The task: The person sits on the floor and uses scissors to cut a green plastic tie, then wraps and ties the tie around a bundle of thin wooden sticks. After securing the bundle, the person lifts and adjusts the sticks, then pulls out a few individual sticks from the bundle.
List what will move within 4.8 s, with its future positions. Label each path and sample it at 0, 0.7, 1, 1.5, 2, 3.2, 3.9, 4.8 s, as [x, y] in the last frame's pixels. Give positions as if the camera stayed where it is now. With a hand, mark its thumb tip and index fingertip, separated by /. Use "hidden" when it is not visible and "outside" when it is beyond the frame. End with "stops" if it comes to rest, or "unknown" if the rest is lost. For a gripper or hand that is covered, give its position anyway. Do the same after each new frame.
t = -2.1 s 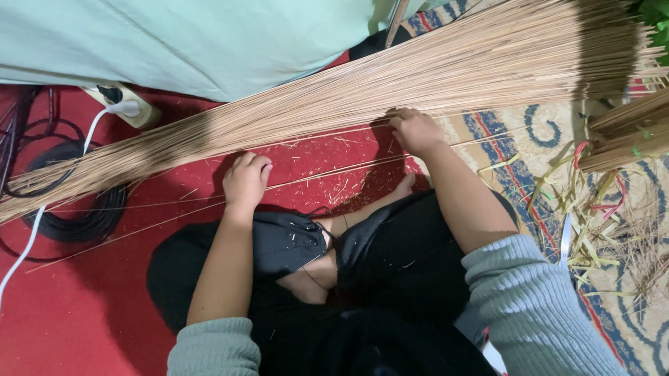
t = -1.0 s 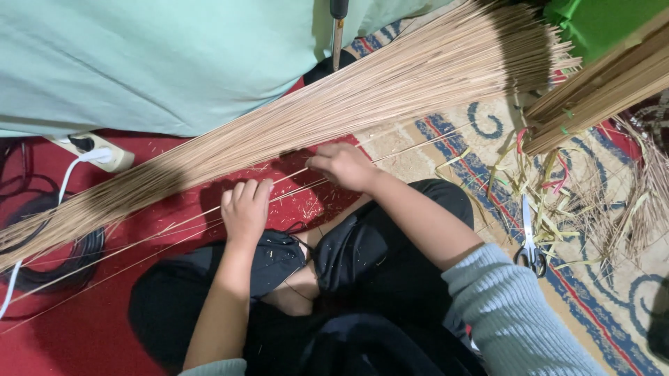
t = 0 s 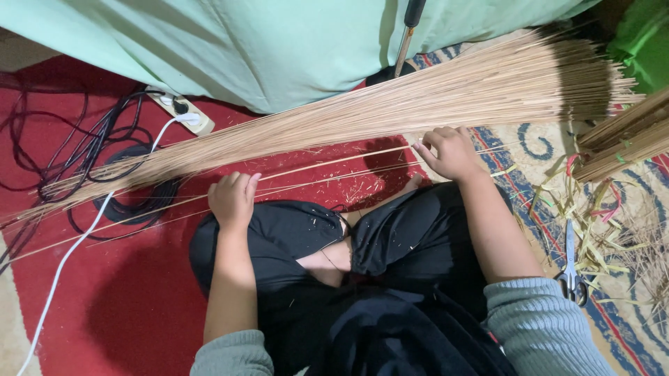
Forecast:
thin wooden stick: [282, 173] [354, 168] [361, 153] [370, 154] [389, 168] [307, 182] [309, 184] hidden
left hand: [260, 178]/[247, 190] [303, 180]/[298, 180] [291, 176]/[288, 176] [240, 180]/[239, 180] [127, 235]/[130, 229] [289, 187]/[289, 186] [291, 191]/[286, 189] [295, 153]/[291, 151]
right hand: [415, 147]/[428, 150] [414, 162]/[412, 157] [424, 150]/[417, 145] [487, 152]/[479, 153] [471, 156]/[466, 160] [429, 162]/[429, 160] [417, 166]/[418, 166] [409, 140]/[410, 133]

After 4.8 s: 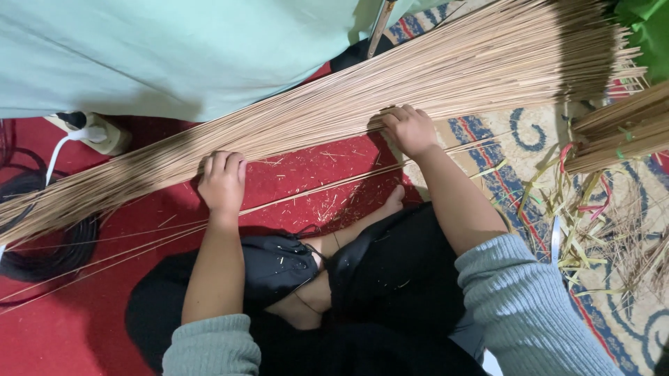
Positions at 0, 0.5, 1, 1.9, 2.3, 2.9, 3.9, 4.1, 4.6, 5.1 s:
thin wooden stick: hidden [271, 155] [278, 206] [260, 222] [249, 211] [273, 228] [358, 230] [361, 212] [348, 204] [351, 208]
left hand: [247, 161]/[241, 159] [255, 163]/[249, 163] [300, 203]/[293, 195] [246, 227]/[238, 220] [221, 225]/[217, 220] [303, 228]/[298, 225] [299, 243]/[295, 242] [242, 241]/[239, 239] [120, 292]/[115, 292] outside
right hand: [385, 130]/[385, 121] [393, 117]/[396, 113] [329, 192]/[323, 188] [381, 185]/[383, 183] [398, 162]/[400, 159] [351, 213]/[348, 210] [337, 240]/[326, 235] [351, 222]/[343, 216] [361, 198]/[356, 195] [354, 207]/[349, 203]

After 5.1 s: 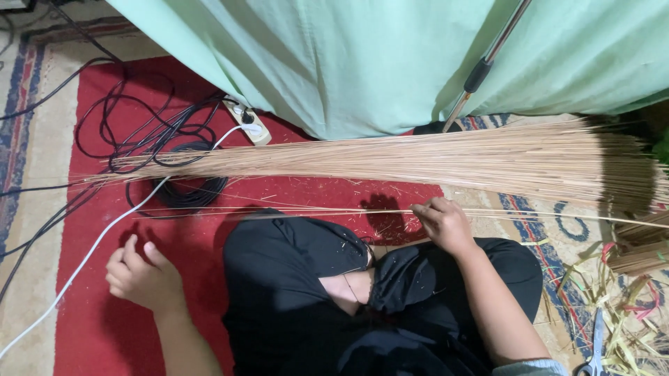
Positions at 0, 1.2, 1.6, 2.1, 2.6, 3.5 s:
thin wooden stick: [413, 212] [319, 191] [322, 206] [335, 206] hidden hidden
left hand: [153, 243]/[144, 234] [316, 195]/[313, 194] [344, 206]/[341, 206] [329, 208]/[328, 210] [333, 197]/[333, 195] [353, 168]/[349, 167]
right hand: [415, 213]/[413, 208] [448, 200]/[446, 196] [426, 211]/[422, 208] [439, 213]/[438, 213] [428, 202]/[429, 199] [421, 171]/[422, 167]

